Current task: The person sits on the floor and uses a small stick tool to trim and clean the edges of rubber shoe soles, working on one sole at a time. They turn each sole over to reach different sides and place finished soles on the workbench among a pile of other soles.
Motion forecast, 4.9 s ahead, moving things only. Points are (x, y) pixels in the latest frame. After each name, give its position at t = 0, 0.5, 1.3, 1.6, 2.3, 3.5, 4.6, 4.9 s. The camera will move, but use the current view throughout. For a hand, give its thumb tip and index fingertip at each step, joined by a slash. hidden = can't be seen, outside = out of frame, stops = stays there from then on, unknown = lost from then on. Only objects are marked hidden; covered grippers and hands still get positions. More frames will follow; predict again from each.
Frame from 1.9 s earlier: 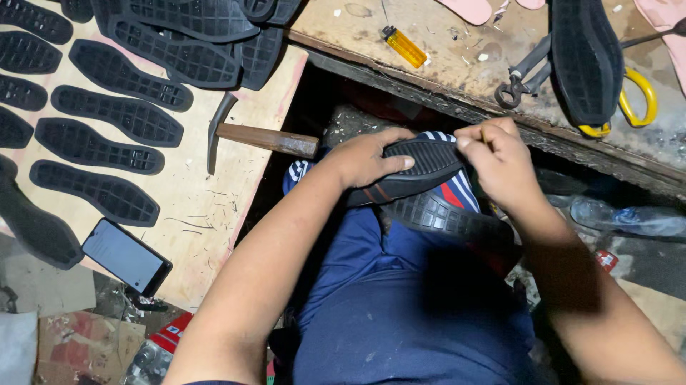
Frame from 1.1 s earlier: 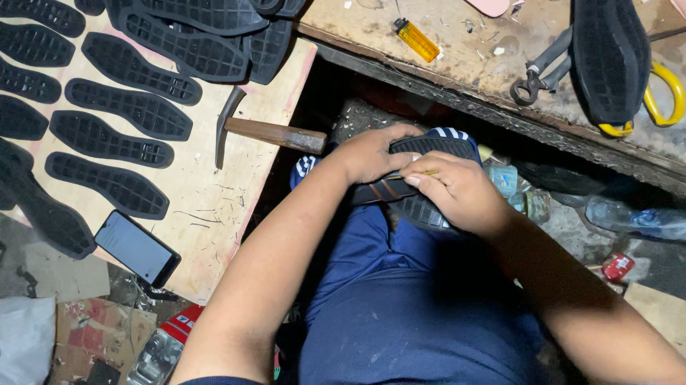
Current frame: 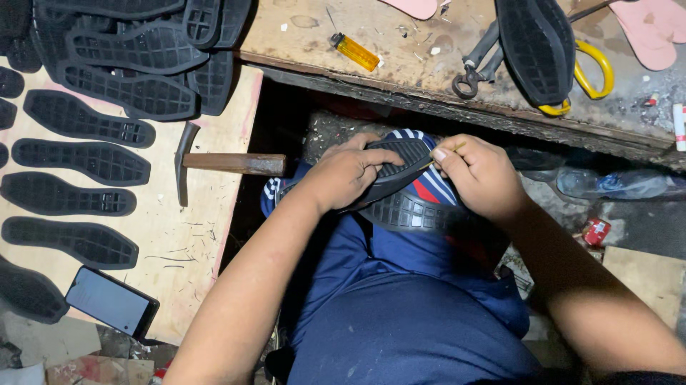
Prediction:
black ribbed rubber sole: (381, 164) (393, 157) (407, 189) (405, 205) (354, 284) (331, 306) stops
black shoe with brown strap on a wooden last: (375, 190) (387, 185) (397, 215) (395, 229) (346, 268) (329, 291) stops
thin yellow stick tool: (446, 153) (455, 154) (490, 164) (472, 188) (432, 241) (356, 316) (380, 303) (378, 288)
left hand: (375, 170)/(401, 161) (386, 164)/(413, 155) (394, 193)/(418, 185) (394, 208)/(417, 203) (366, 302)/(323, 258) (348, 311)/(327, 282) (352, 309)/(327, 282) (355, 306)/(332, 277)
right hand: (440, 154)/(440, 155) (450, 157)/(448, 155) (481, 165)/(470, 168) (447, 188)/(441, 192) (413, 268)/(407, 237) (365, 327)/(357, 315) (380, 309)/(379, 301) (374, 299)/(369, 274)

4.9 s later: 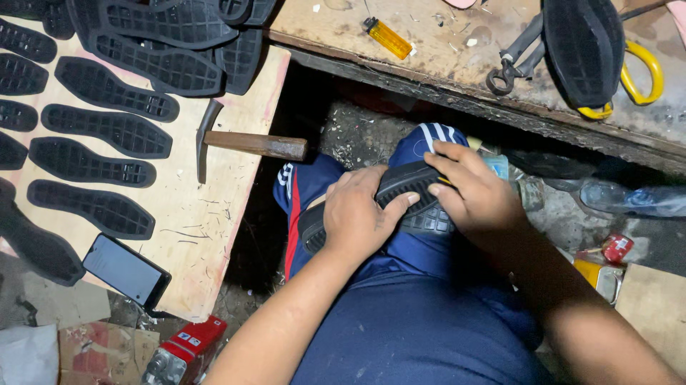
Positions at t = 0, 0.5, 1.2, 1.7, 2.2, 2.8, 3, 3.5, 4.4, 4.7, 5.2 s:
black ribbed rubber sole: (386, 197) (357, 188) (316, 190) (320, 190) (349, 197) (391, 191) (391, 195) (373, 220) (386, 213) (364, 210) (346, 190)
black shoe with brown strap on a wooden last: (386, 179) (344, 168) (299, 171) (305, 170) (331, 179) (371, 169) (371, 173) (357, 195) (367, 191) (352, 188) (342, 219)
thin yellow stick tool: (445, 181) (433, 152) (407, 155) (414, 156) (438, 170) (465, 176) (465, 177) (487, 197) (480, 183) (443, 180) (381, 175)
left hand: (416, 200)/(387, 170) (352, 227)/(310, 169) (276, 234)/(253, 199) (284, 228)/(258, 192) (332, 222)/(309, 199) (367, 209)/(341, 169) (366, 213)/(341, 176) (339, 237)/(316, 199) (363, 227)/(342, 195) (359, 215)/(337, 187) (292, 222)/(276, 184)
right hand: (439, 194)/(435, 165) (415, 165)/(411, 141) (383, 168)/(379, 141) (390, 166)/(387, 141) (409, 183)/(406, 154) (444, 211)/(446, 152) (448, 217)/(444, 158) (446, 220)/(446, 183) (447, 196)/(450, 178) (387, 239)/(375, 185) (374, 214)/(361, 168)

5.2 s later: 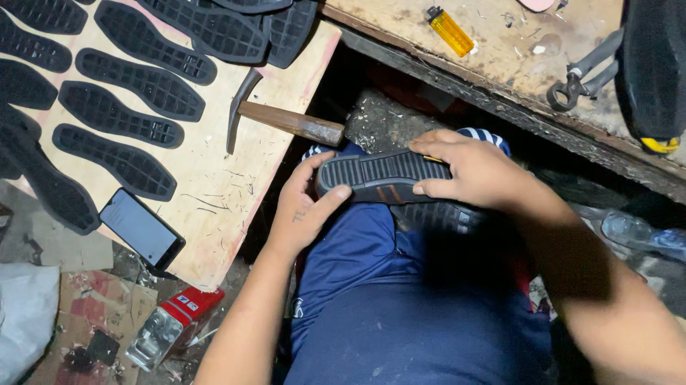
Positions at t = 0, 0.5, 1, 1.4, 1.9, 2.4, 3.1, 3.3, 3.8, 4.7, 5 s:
black ribbed rubber sole: (399, 168) (262, 193) (204, 200) (150, 246) (146, 175) (208, 156) (268, 136) (270, 154) hidden hidden hidden
black shoe with brown strap on a wooden last: (391, 194) (363, 198) (361, 201) (362, 211) (361, 176) (371, 170) (390, 167) (390, 170) (387, 172) (408, 165) (424, 176)
thin yellow stick tool: (433, 159) (409, 161) (408, 162) (409, 175) (412, 197) (407, 196) (414, 198) (399, 195) (398, 197) (477, 188) (532, 209)
left hand: (348, 189)/(336, 155) (313, 202)/(304, 168) (315, 211)/(299, 174) (323, 210)/(302, 188) (365, 213)/(334, 171) (377, 203)/(358, 156) (401, 197)/(373, 161) (394, 200)/(373, 162) (393, 204)/(370, 167) (419, 194)/(390, 161) (435, 212)/(404, 170)
right hand: (422, 194)/(413, 151) (395, 198)/(386, 153) (395, 201)/(386, 152) (396, 212)/(388, 161) (404, 223)/(396, 174) (399, 217)/(390, 174) (433, 215)/(427, 201) (417, 221)/(413, 207) (414, 219)/(405, 206) (500, 202)/(491, 198) (511, 198)/(524, 175)

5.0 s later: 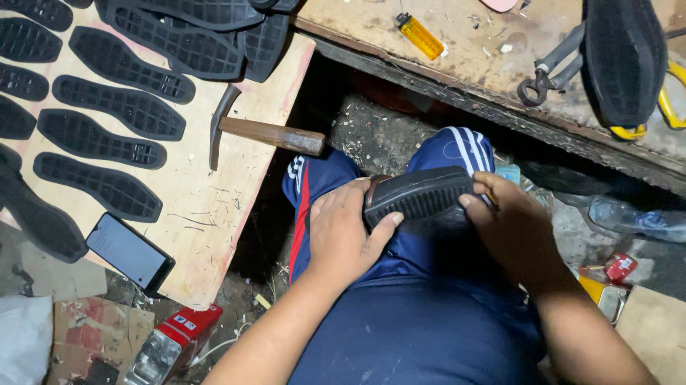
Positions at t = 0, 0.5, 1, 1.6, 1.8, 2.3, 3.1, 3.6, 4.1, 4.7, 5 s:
black ribbed rubber sole: (399, 205) (502, 293) (515, 281) (567, 330) stops
black shoe with brown strap on a wooden last: (386, 186) (409, 224) (403, 187) (402, 179) (392, 172) (432, 181) (430, 208) (434, 204) (496, 163) hidden hidden
thin yellow stick tool: (487, 207) (569, 231) (650, 255) hidden hidden hidden hidden hidden hidden hidden hidden
left hand: (398, 217)/(368, 182) (396, 253)/(400, 195) (415, 218)/(398, 167) (397, 198)/(394, 155) (378, 194)/(376, 147) (457, 255)/(410, 145) (338, 203)/(373, 143) (297, 160)/(320, 123) (329, 138)/(338, 125) (322, 169)/(318, 155) (295, 157)/(292, 146)
right hand: (466, 199)/(477, 178) (569, 261)/(558, 266) (619, 243)/(635, 240) (466, 271)/(445, 256) (480, 257)/(446, 259) (496, 207)/(453, 230) (500, 213)/(463, 206) (536, 216)/(486, 194) (629, 245)/(513, 183) outside outside

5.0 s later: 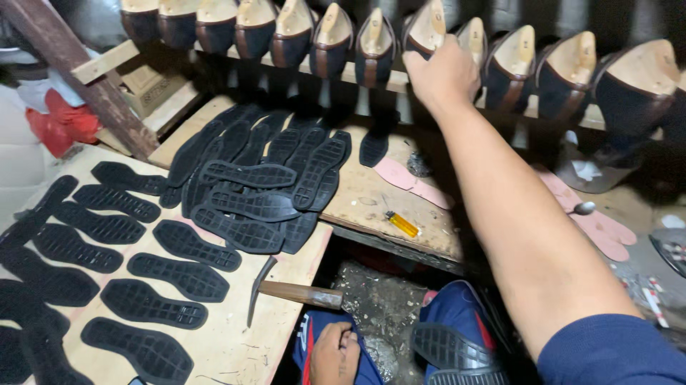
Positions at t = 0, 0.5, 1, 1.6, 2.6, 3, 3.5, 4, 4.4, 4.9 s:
black ribbed rubber sole: (472, 379) (472, 379) (472, 379) (472, 379) (556, 347) (443, 286) (397, 292) (389, 300) (369, 301) (366, 303)
black shoe with brown strap on a wooden last: (426, 37) (355, 41) (355, 41) hidden hidden hidden hidden hidden hidden hidden
black shoe with brown strap on a wooden last: (471, 48) (445, 42) (418, 36) (399, 347) (419, 314) (412, 291) (365, 300) (357, 305) (365, 325) (366, 326)
thin yellow stick tool: hidden (371, 49) hidden hidden (607, 335) (498, 324) (449, 305) (441, 314) (446, 309) hidden
left hand: (353, 331)/(349, 322) (344, 294)/(343, 286) (374, 294)/(370, 287) (386, 338)/(389, 307) (427, 292)/(410, 259) (451, 285)/(425, 253) (408, 278)/(374, 257) (396, 281)/(365, 264) (337, 277)/(325, 270) (335, 286)/(322, 280)
right hand: (410, 57)/(439, 48) (361, 58)/(382, 9) (410, 44)/(427, 15) (510, 365)/(481, 337) (608, 341)/(580, 323) (483, 315)/(466, 301) (430, 331)/(414, 269) (423, 340)/(403, 275) (438, 338)/(414, 285) (435, 329)/(415, 296)

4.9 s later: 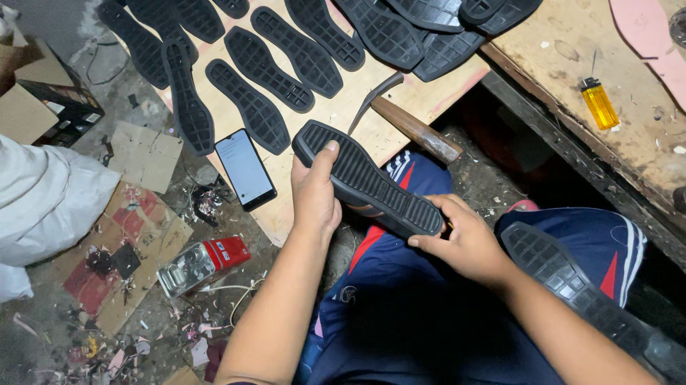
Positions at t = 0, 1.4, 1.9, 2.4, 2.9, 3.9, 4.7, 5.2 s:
black ribbed rubber sole: (370, 182) (404, 186) (408, 194) (431, 219) (480, 212) (409, 192) (436, 202) (430, 200)
black shoe with brown strap on a wooden last: (360, 201) (422, 199) (448, 206) (462, 244) (456, 215) (457, 206) (478, 229) (470, 227)
thin yellow stick tool: hidden hidden hidden hidden hidden (603, 295) (501, 290) (509, 291)
left hand: (332, 146)/(325, 133) (429, 208)/(405, 169) (449, 238)/(439, 179) (468, 299)/(463, 215) (493, 296)/(461, 200) (439, 246)/(453, 192) (469, 273)/(462, 184) (463, 257)/(454, 184)
right hand: (414, 244)/(420, 203) (438, 301)/(486, 229) (448, 333)/(483, 267) (453, 347)/(474, 264) (475, 339)/(493, 246) (588, 295)/(523, 284) (493, 306)/(488, 281) (497, 299)/(494, 280)

